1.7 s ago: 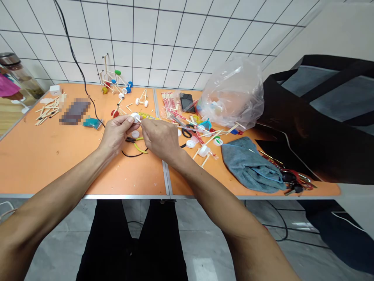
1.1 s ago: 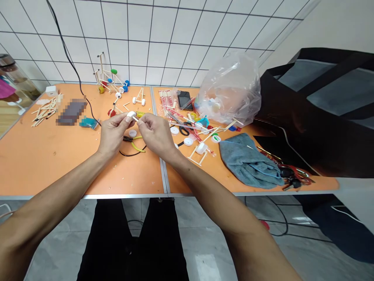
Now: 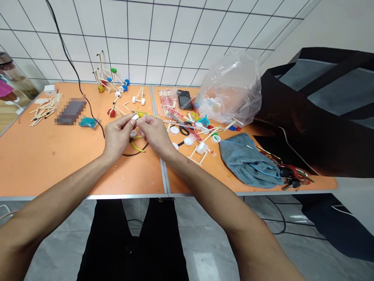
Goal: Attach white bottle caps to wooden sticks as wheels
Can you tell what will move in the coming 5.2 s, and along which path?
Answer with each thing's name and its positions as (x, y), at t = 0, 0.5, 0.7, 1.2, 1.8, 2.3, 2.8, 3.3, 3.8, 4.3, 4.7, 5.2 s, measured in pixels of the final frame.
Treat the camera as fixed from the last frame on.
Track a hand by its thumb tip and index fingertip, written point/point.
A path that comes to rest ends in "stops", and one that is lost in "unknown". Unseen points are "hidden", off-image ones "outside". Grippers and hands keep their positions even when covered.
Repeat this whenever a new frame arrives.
left hand: (138, 117)/(137, 114) (134, 114)/(134, 114) (134, 117)/(134, 114) (137, 119)/(138, 118) (136, 119)/(143, 116) (135, 108)/(142, 116) (135, 113)/(138, 115) (137, 116)/(142, 114) (137, 125)/(136, 118) (134, 114)/(138, 115) (137, 115)/(138, 115) (136, 119)/(138, 115)
right hand: (131, 118)/(138, 128) (136, 112)/(140, 117) (131, 118)/(136, 120) (134, 122)/(140, 122) (138, 123)/(138, 125) (139, 123)/(140, 124) (137, 120)/(142, 122) (138, 119)/(142, 122) (136, 121)/(140, 123) (135, 120)/(141, 122) (137, 121)/(144, 122) (138, 121)/(145, 122)

